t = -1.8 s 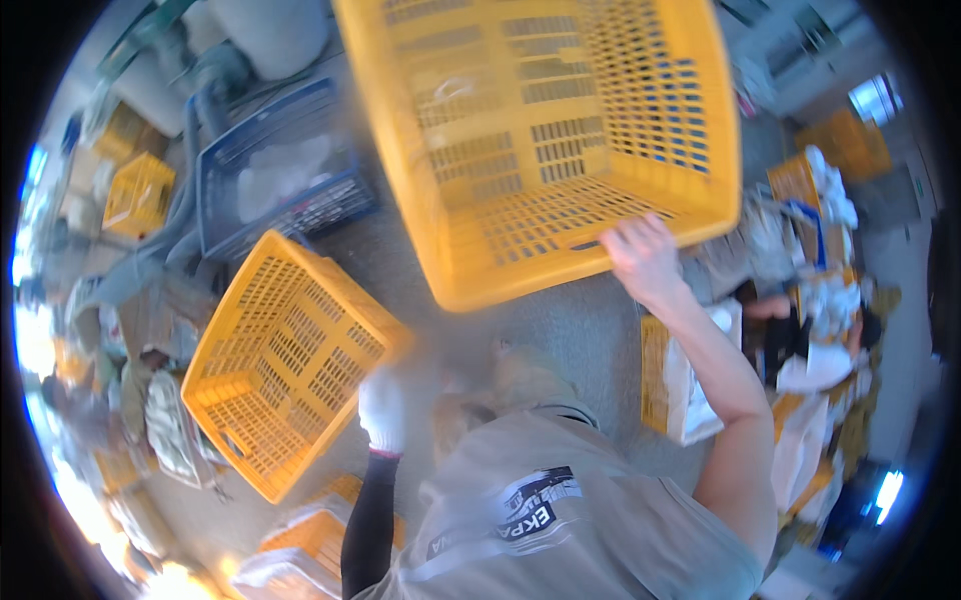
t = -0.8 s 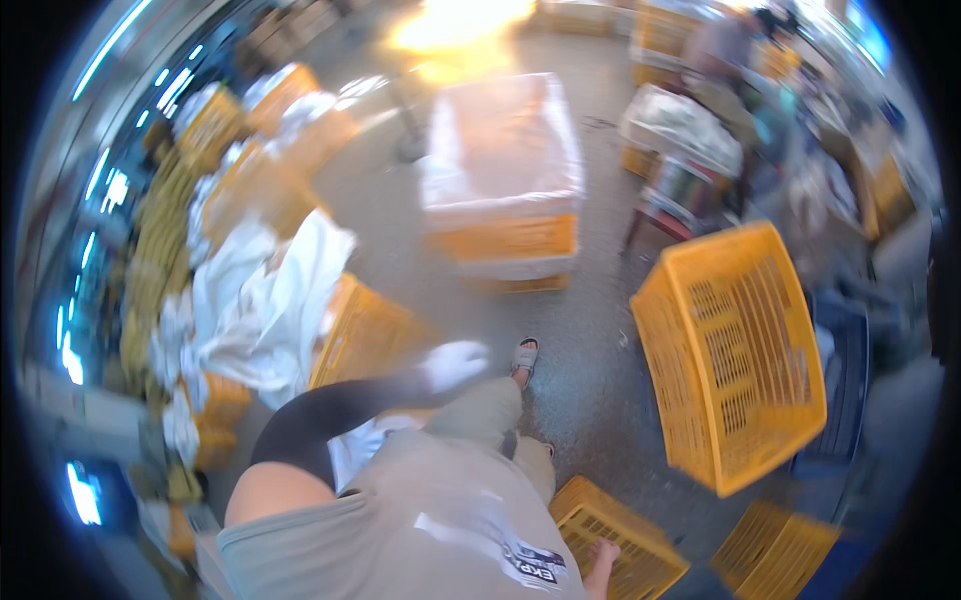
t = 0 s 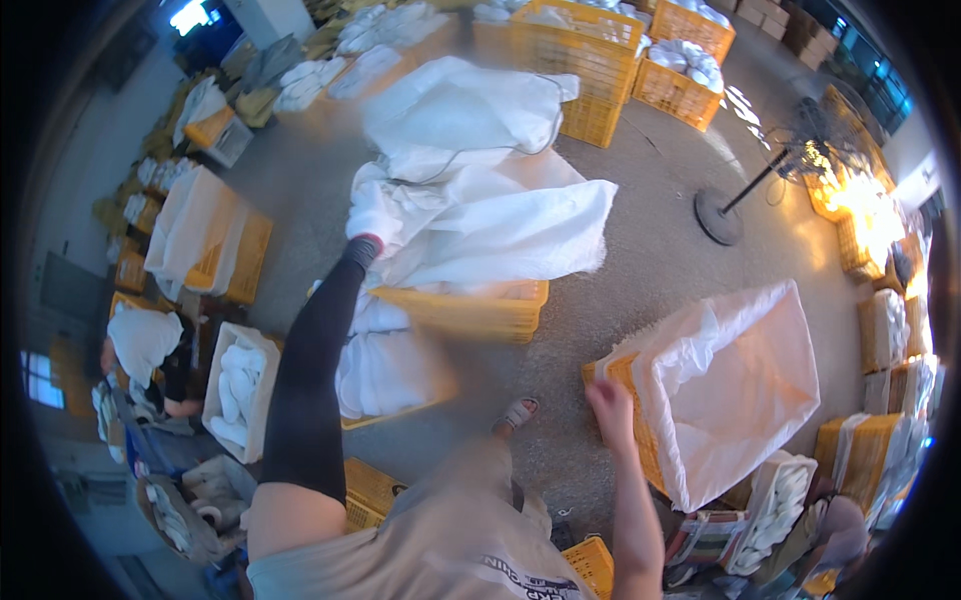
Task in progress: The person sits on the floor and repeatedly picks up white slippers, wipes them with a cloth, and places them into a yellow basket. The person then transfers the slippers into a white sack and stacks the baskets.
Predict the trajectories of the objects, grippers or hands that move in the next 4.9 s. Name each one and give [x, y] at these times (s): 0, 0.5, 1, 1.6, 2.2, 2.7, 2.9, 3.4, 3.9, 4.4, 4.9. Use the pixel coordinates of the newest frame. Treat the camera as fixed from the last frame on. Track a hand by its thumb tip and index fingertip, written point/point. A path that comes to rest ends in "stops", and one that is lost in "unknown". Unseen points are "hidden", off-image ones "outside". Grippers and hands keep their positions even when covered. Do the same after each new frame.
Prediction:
white sack with dark string: [466, 114] [448, 105] [666, 468] outside outside outside outside outside outside outside outside
white sack with frayed edge: [488, 225] [453, 241] [438, 214] [558, 502] [357, 564] stops
left hand: [397, 220]/[374, 187] [373, 282]/[362, 262] [466, 282]/[468, 261] outside outside outside outside outside outside outside [657, 539]/[657, 534]
right hand: [590, 393]/[595, 385] [529, 96]/[524, 95] unknown

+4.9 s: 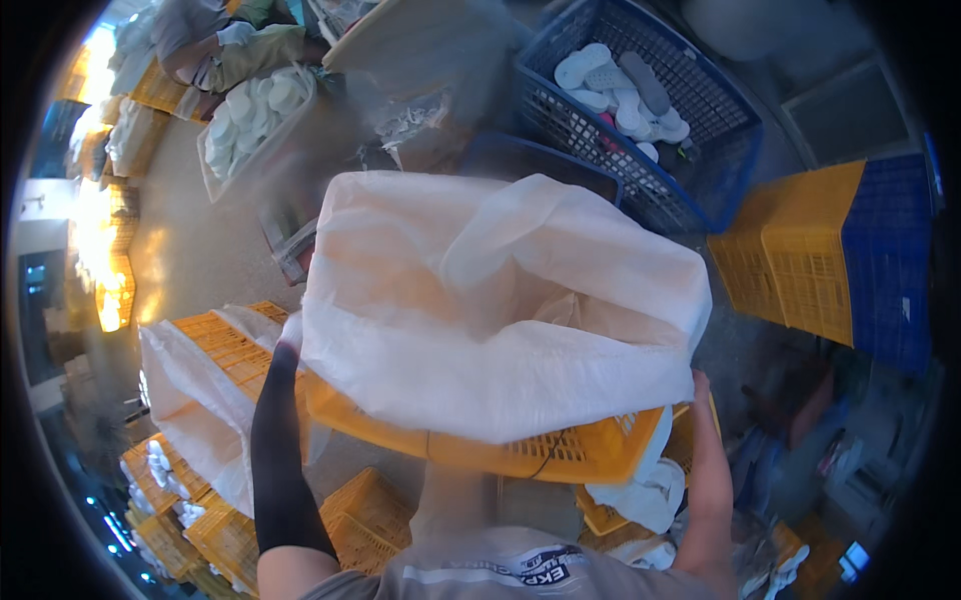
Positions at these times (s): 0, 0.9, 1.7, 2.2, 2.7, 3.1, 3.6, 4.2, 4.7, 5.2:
yellow plastic basket: [493, 345] [493, 345] [493, 345] [463, 333] [155, 532] [170, 481] [169, 457] [169, 461] [164, 451] [164, 451]
white sack with dark string: [503, 307] [491, 324] [467, 321] [466, 327] [146, 522] [158, 504] [146, 500] [151, 514] [145, 498] [145, 498]
left hand: [312, 320]/[313, 320] [402, 480]/[399, 461] [407, 332]/[381, 298] [327, 424]/[341, 419] unknown
right hand: [685, 370]/[688, 365] [567, 486]/[571, 474] [605, 315]/[605, 289] [675, 296]/[665, 278] [135, 526]/[133, 475] [150, 505]/[147, 488] [161, 515]/[162, 489] [166, 522]/[163, 496] [301, 557]/[286, 548] [637, 434]/[658, 439]

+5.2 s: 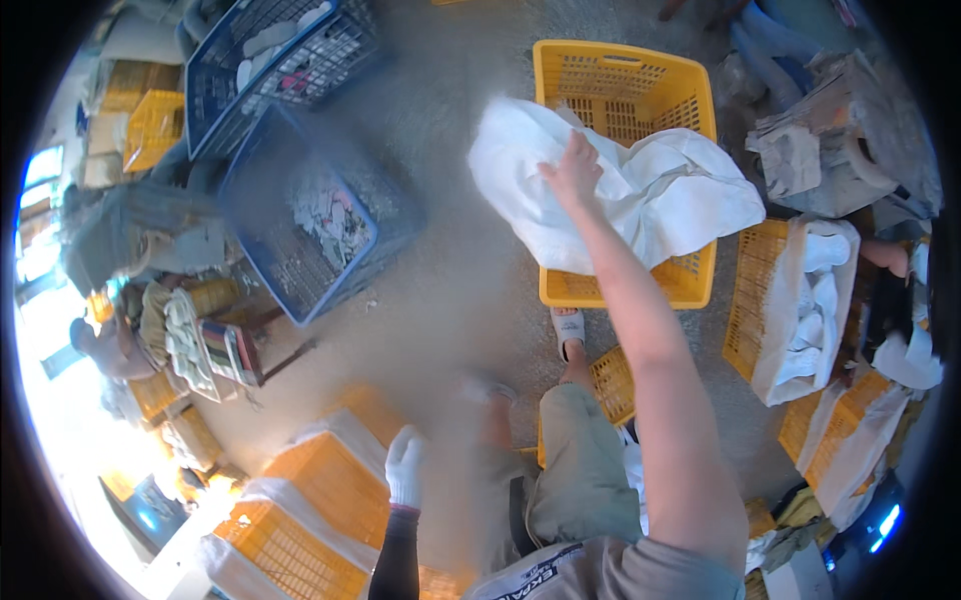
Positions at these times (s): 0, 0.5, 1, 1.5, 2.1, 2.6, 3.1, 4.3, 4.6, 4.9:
yellow plastic basket: [625, 174] [625, 174] [625, 174] [625, 174] [625, 174] [625, 174] [604, 195] [621, 230] [621, 286] [611, 404]
white sack with frayed edge: [608, 192] [595, 210] [642, 226] [630, 140] [598, 120] [622, 152] [603, 195] [650, 276] [632, 353] [603, 473]
left hand: [418, 442]/[413, 429] [548, 149]/[557, 165] [642, 213]/[645, 216] [485, 57]/[487, 54] [490, 47]/[488, 52] [528, 246]/[527, 248] [518, 316]/[517, 311] [573, 267]/[574, 260] [551, 341]/[541, 329] [588, 460]/[591, 443]
right hand: [551, 163]/[577, 137] [607, 290]/[609, 270] [644, 198]/[651, 200] [745, 170]/[750, 171] [728, 181]/[734, 182] [684, 344]/[683, 331] [661, 308]/[668, 299] [503, 511]/[501, 512] [535, 570]/[533, 578] [521, 569]/[518, 572]

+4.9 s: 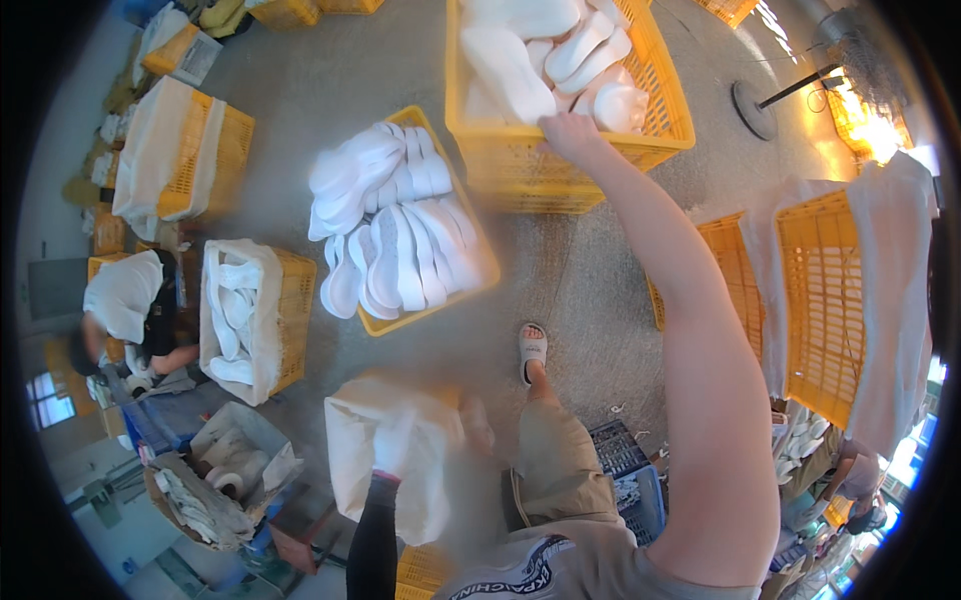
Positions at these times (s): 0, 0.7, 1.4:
yellow plastic basket: [393, 454] [375, 468] [387, 449]
white sack with frayed edge: [390, 457] [370, 473] [379, 453]
stacked yellow baskets of white slippers: [559, 75] [621, 289] [644, 335]
left hand: [410, 418]/[411, 412] [419, 432]/[423, 422] [491, 382]/[494, 378]
right hand: [542, 146]/[550, 133] [670, 421]/[669, 413] [703, 467]/[711, 453]

